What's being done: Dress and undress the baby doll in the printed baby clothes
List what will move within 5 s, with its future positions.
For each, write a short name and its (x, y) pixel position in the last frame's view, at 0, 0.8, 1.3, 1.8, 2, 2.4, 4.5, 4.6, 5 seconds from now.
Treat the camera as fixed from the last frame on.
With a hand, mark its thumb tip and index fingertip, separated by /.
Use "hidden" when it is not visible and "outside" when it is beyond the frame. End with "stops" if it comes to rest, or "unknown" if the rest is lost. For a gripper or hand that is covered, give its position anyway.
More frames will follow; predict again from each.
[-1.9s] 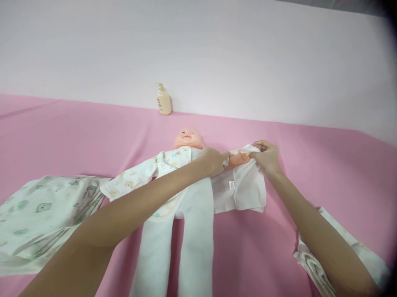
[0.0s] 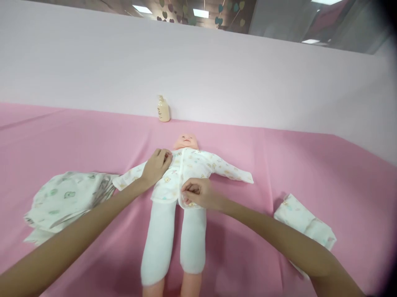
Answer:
printed baby shirt: (182, 175) (183, 182) (184, 173) (187, 166) stops
left hand: (171, 156)/(172, 155) (166, 195)/(164, 173) (174, 188)/(177, 170) (146, 167)/(154, 166) (141, 175)/(136, 164) (162, 180)/(168, 178) (165, 191)/(159, 196) (165, 192)/(160, 196) (163, 194)/(161, 197)
right hand: (184, 195)/(182, 194) (198, 193)/(197, 190) (181, 193)/(190, 174) unknown

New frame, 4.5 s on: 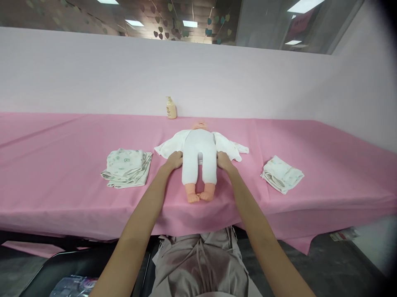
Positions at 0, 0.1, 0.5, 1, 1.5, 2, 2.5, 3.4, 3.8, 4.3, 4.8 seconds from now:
printed baby pants: (282, 174) (282, 174) (282, 174) (282, 174) (282, 174) (282, 174) (282, 174) (227, 153) (224, 119) (206, 178) (205, 185)
left hand: (186, 159)/(182, 162) (186, 159)/(183, 162) (185, 160)/(183, 163) (185, 160)/(183, 162) (186, 159)/(182, 162) (186, 159)/(183, 162) (183, 158)/(181, 160) (235, 142)/(241, 130) (172, 19)/(180, 0) (195, 147)/(194, 138) (197, 151)/(197, 150)

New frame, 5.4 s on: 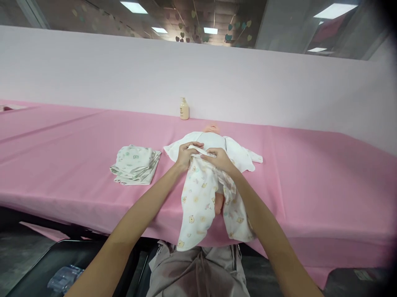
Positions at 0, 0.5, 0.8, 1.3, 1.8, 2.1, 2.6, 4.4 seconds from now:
printed baby pants: (210, 191) (211, 190) (210, 188) (212, 185) (215, 179) (215, 174) stops
left hand: (200, 150)/(202, 148) (208, 156)/(205, 155) (203, 151)/(206, 153) (205, 150)/(209, 153) (203, 152)/(208, 153) (202, 147)/(207, 149) (206, 162)/(209, 152) (205, 153)/(208, 149)
right hand: (202, 155)/(205, 158) (208, 149)/(210, 153) (207, 160)/(205, 154) (206, 161)/(204, 153) (206, 154)/(204, 151) (208, 158)/(206, 150) (207, 152)/(207, 146) unknown

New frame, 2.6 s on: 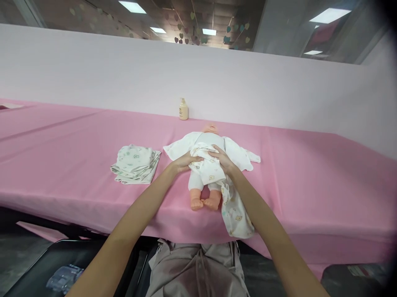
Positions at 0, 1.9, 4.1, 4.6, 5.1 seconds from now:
printed baby pants: (216, 173) (217, 172) (222, 177) (222, 181) (221, 185)
left hand: (206, 162)/(209, 152) (205, 152)/(208, 149) unknown

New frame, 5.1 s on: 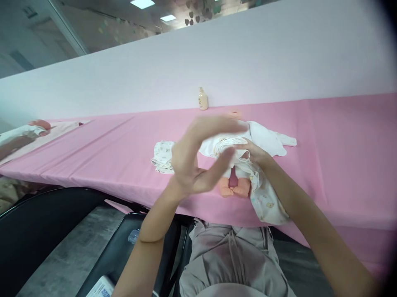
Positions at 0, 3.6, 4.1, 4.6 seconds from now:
baby doll: (234, 148) (229, 144) (227, 145) (231, 145)
printed baby pants: (248, 172) (238, 173) (228, 173) (222, 177)
left hand: (214, 149)/(221, 140) (224, 148)/(221, 136) (198, 134)/(206, 134) unknown
right hand: (232, 147)/(229, 144) (214, 148)/(222, 126) (212, 156)/(211, 136) (222, 159)/(213, 147)

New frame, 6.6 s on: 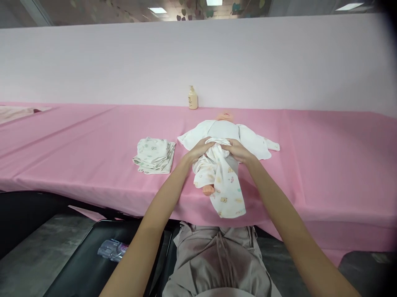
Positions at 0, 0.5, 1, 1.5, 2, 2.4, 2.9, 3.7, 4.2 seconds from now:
printed baby pants: (219, 173) (218, 172) (219, 171) (219, 168) (219, 166) (217, 164) stops
left hand: (218, 143)/(220, 141) (218, 151)/(219, 137) (218, 146)/(218, 137) (220, 153)/(222, 140) (217, 141)/(220, 137) (218, 151)/(221, 148) (216, 142)/(220, 142) (218, 151)/(221, 146) (219, 157)/(222, 148)
right hand: (217, 147)/(217, 144) (218, 152)/(218, 151) (218, 149)/(215, 146) (220, 143)/(216, 141) (220, 147)/(215, 142) (220, 146)/(218, 139) (220, 141)/(219, 136) stops

